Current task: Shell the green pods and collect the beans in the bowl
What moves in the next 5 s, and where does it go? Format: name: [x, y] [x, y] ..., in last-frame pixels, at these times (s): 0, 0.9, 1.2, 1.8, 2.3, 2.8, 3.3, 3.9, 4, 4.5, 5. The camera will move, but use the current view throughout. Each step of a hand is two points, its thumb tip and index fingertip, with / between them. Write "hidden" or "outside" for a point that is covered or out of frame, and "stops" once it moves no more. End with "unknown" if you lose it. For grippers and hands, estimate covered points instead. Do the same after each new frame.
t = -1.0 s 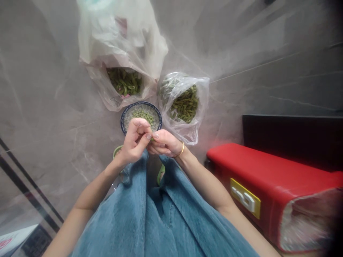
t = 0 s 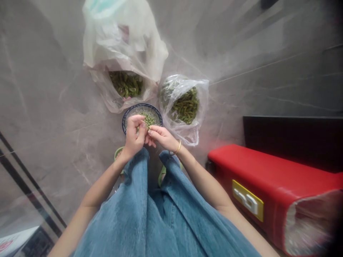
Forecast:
left hand: [145, 124]/[143, 118] [140, 111]/[131, 95] [150, 126]/[151, 116] [146, 125]/[148, 117] [133, 98]/[129, 89] [148, 114]/[149, 106] [153, 120]/[153, 109] [156, 123]/[159, 116] [156, 124]/[160, 116] [157, 124]/[161, 117] [159, 127]/[164, 120]
right hand: [146, 132]/[147, 138] [146, 123]/[144, 126] [146, 126]/[146, 129] [146, 127]/[143, 126] [185, 110]/[184, 107] [181, 113]/[182, 112] [187, 112]/[186, 106] [183, 112]/[182, 110] [183, 111]/[184, 106] [187, 107]/[187, 105] [163, 120]/[164, 128]

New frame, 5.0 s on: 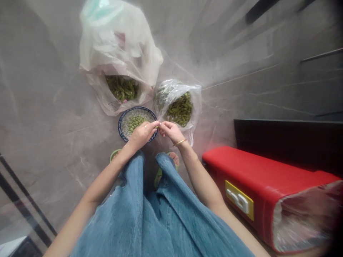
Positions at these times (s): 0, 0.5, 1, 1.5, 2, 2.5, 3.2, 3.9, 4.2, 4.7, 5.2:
green bean pod: [160, 126] [156, 129] [153, 126] [148, 124] [147, 125] [146, 129] [147, 123] hidden hidden hidden hidden
green bean pod: hidden hidden hidden hidden hidden hidden hidden hidden hidden [185, 107] [146, 130]
left hand: [155, 130]/[159, 123] [155, 132]/[159, 120] [151, 125]/[150, 120] [147, 121]/[146, 121] [144, 122]/[145, 117] [143, 121]/[144, 116] [147, 128]/[147, 118] [135, 106]/[133, 94] [155, 125]/[157, 119] [156, 127]/[158, 122] [144, 132]/[147, 126]
right hand: [158, 123]/[160, 131] [155, 122]/[161, 132] [156, 120]/[153, 130] [149, 123]/[149, 131] [151, 124]/[149, 133] [146, 127]/[146, 133] [146, 126]/[149, 129] [179, 114]/[178, 107] [182, 110]/[185, 106] [185, 109]/[186, 108] [146, 134]/[147, 131]

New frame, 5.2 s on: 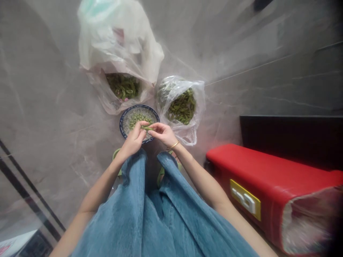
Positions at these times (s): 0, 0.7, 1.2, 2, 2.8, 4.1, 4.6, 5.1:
green bean pod: [147, 128] [155, 130] [152, 128] [151, 127] [144, 143] hidden [151, 131] [148, 131]
left hand: [146, 130]/[149, 124] [152, 134]/[156, 124] [151, 132]/[151, 127] [149, 129]/[150, 125] [137, 121]/[137, 116] [152, 134]/[153, 127] [149, 131]/[148, 126] [147, 131]/[145, 124]
right hand: [147, 133]/[148, 129] [152, 125]/[156, 136] [155, 124]/[153, 133] [151, 126]/[151, 137] [142, 146]/[144, 147] unknown

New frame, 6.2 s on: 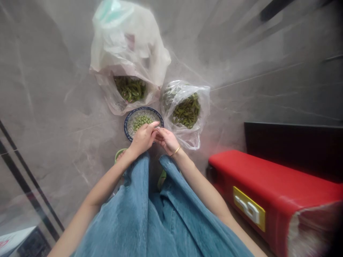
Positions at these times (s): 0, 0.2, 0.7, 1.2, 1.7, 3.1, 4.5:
left hand: [155, 131]/[158, 123] [155, 133]/[159, 126] [150, 129]/[151, 123] [149, 130]/[150, 124] [134, 103]/[132, 92] [157, 128]/[162, 124] [157, 130]/[163, 128]
right hand: [156, 127]/[156, 131] [157, 125]/[159, 139] [153, 131]/[155, 139] [150, 136]/[151, 135] [175, 119]/[176, 122] [187, 118]/[187, 119] [190, 121]/[190, 122]

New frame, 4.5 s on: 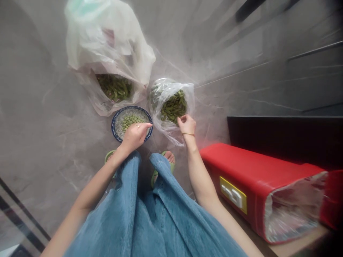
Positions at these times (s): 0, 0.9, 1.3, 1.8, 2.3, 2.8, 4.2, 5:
green bean pod: hidden [154, 128] [149, 131] [146, 127] [153, 124] [145, 123] [140, 128] [138, 126]
left hand: [145, 129]/[151, 126] [149, 128]/[150, 118] [146, 133]/[151, 124] [144, 130]/[146, 124] [149, 134]/[152, 125] [143, 124]/[144, 112] [141, 122]/[141, 118] [137, 122]/[137, 115]
right hand: [177, 118]/[178, 120] [156, 130]/[155, 127] [144, 124]/[152, 136] [147, 123]/[145, 132] [152, 117]/[152, 128] [146, 116]/[150, 132] [138, 132]/[141, 135] [138, 129]/[140, 128]

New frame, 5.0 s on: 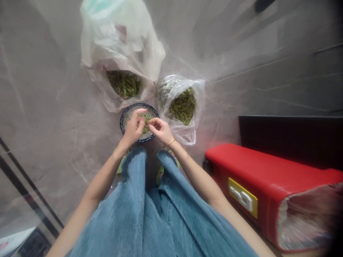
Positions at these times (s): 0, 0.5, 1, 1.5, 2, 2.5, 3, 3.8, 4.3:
green bean pod: hidden hidden hidden hidden hidden [184, 121] [172, 124] [156, 123] [152, 124]
right hand: [147, 126]/[148, 125] [180, 116]/[178, 113] [185, 119]/[187, 117] [178, 117]/[178, 118] [186, 126]/[187, 121] [183, 119]/[186, 119] [176, 117]/[180, 123] [160, 120]/[157, 129] [156, 125]/[153, 133]

